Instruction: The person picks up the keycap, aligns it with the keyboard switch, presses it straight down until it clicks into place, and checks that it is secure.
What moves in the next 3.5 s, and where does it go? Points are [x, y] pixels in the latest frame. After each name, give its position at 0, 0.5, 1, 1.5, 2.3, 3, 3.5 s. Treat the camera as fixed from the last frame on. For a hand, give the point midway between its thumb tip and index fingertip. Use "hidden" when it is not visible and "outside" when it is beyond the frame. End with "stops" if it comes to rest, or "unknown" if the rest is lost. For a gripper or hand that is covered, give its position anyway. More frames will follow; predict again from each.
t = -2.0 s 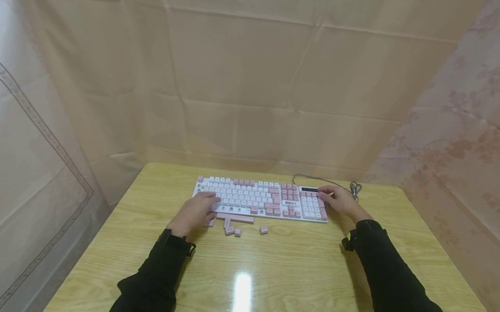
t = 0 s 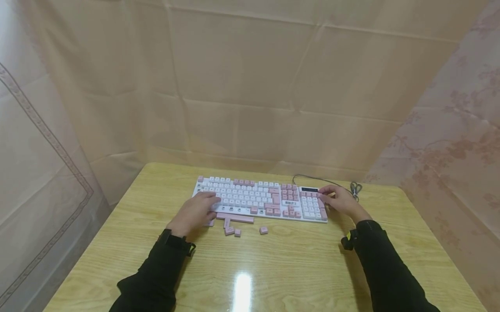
right hand: [320, 195] [320, 196] [320, 198] [319, 198] [320, 199] [319, 200] [299, 198]

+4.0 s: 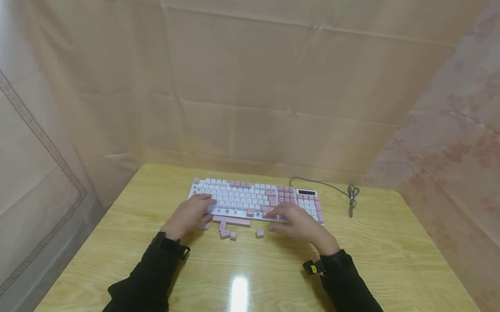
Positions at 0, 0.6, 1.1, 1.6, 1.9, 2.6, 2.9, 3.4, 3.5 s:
small pink keycap: [259, 234] [259, 234] [258, 236] [259, 234] [261, 232] [262, 227] [266, 215] [261, 210] hidden
right hand: [268, 222] [264, 234] [260, 239] [258, 235] [260, 234] [261, 228] [266, 216] [260, 212] unknown

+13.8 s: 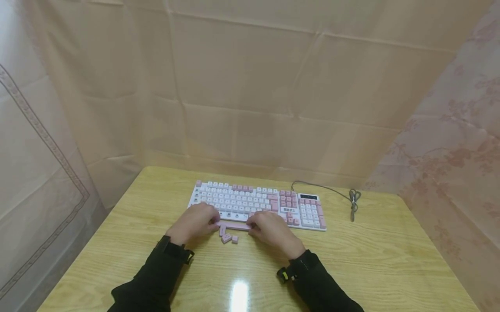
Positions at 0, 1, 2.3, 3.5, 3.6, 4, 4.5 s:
pink spacebar keycap: [234, 225] [228, 213] stops
left hand: [220, 226] [215, 213] stops
right hand: [248, 229] [244, 216] stops

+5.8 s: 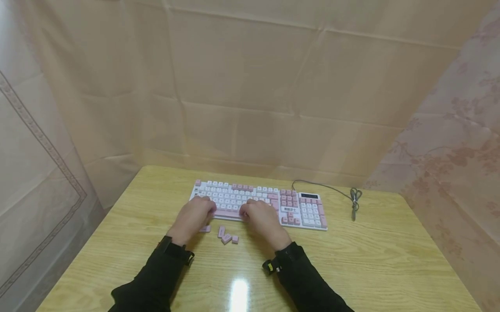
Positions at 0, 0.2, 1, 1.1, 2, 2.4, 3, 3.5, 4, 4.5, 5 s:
left hand: [215, 213] [215, 214] [217, 211] [217, 211] [220, 213] [232, 222] [239, 239] [237, 242] stops

